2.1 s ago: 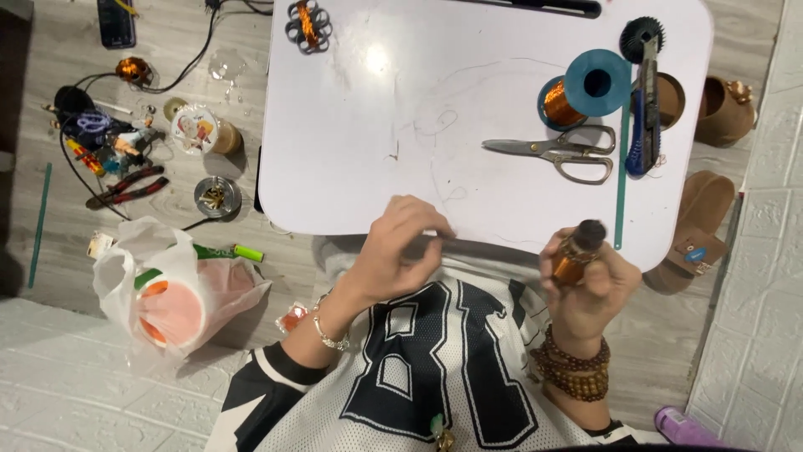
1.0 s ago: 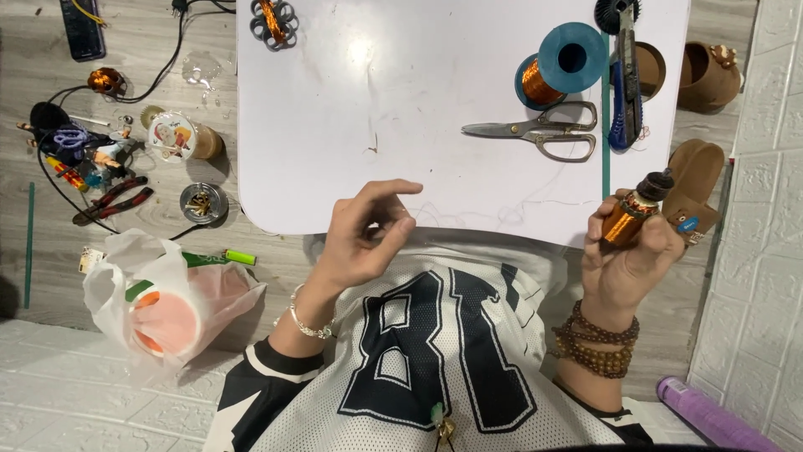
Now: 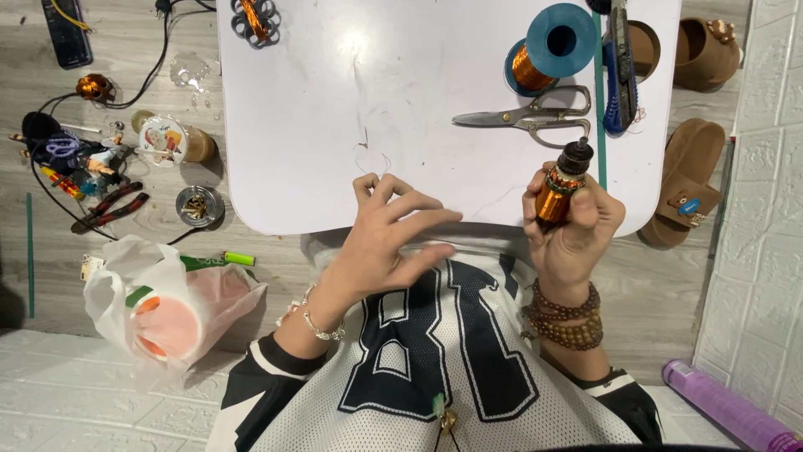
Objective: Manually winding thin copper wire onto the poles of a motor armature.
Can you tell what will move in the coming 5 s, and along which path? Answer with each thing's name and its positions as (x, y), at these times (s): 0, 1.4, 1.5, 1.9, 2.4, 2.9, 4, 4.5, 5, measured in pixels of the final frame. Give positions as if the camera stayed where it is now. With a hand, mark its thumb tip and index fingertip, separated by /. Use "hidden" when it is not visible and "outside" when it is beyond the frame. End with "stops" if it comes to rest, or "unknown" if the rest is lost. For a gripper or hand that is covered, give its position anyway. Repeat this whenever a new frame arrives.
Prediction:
copper-wound motor armature: (562, 186) (584, 178) (584, 180) (563, 183) (600, 183) (583, 174) hidden hidden hidden
thin copper wire strand: (483, 207) (469, 181) (468, 181) (467, 181) (466, 195) (536, 161) outside outside outside
left hand: (458, 247)/(460, 219) (441, 227)/(437, 202) (443, 224)/(446, 189) (443, 237)/(430, 168) (373, 218)/(380, 177) (460, 166)/(451, 98) (318, 70)/(339, 93) (350, 136)/(364, 77) (406, 112)/(418, 94)
right hand: (587, 187)/(549, 168) (613, 179)/(571, 159) (613, 179)/(570, 159) (581, 182)/(558, 160) (612, 185)/(597, 166) (572, 182)/(588, 142) unknown

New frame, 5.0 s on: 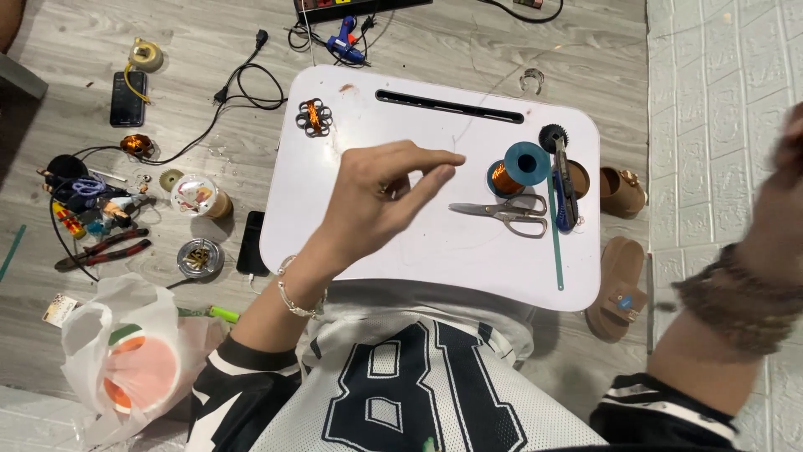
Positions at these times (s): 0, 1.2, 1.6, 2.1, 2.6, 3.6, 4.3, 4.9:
copper-wound motor armature: hidden (607, 236) (521, 274) (494, 302) (488, 293) (482, 291) (523, 273) (488, 267)
thin copper wire strand: (483, 100) (443, 257) (451, 240) (418, 226) (476, 232) (439, 260) (460, 259) (449, 261)
left hand: (451, 173)/(460, 164) (397, 236)/(397, 209) (443, 257)/(444, 239) (450, 257)/(456, 238) (447, 267)/(459, 240) (417, 272)/(422, 288) (415, 253)/(412, 222) (430, 255)/(428, 230)
right hand: (784, 151)/(789, 115) (633, 242)/(607, 218) (559, 271)/(501, 259) (513, 301)/(469, 298) (520, 289)/(468, 291) (501, 308)/(470, 279) (541, 283)/(505, 264) (499, 281)/(471, 259)

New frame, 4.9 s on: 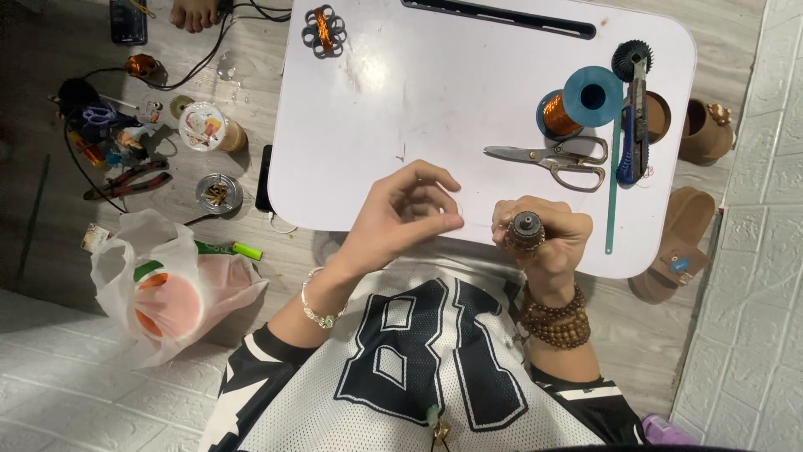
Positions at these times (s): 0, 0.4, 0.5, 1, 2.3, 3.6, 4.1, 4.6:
copper-wound motor armature: (523, 234) (495, 241) (489, 246) (494, 242) (595, 206) (712, 177) (746, 177) (699, 206)
thin copper wire strand: (477, 226) (481, 199) (498, 195) (458, 196) (524, 199) (474, 137) (488, 123) (486, 116)
left hand: (456, 219)/(454, 188) (461, 198)/(452, 173) (453, 196)/(449, 169) (409, 177)/(420, 154) (495, 191)/(499, 195) (379, 157)/(380, 152) (396, 181)/(398, 164) (472, 163)/(440, 127)
right hand: (536, 253)/(503, 223) (492, 265)/(479, 230) (487, 267)/(474, 233) (489, 257)/(487, 225) (624, 219)/(568, 194) (752, 197)/(688, 156) (782, 187)/(727, 152) (745, 230)/(676, 183)

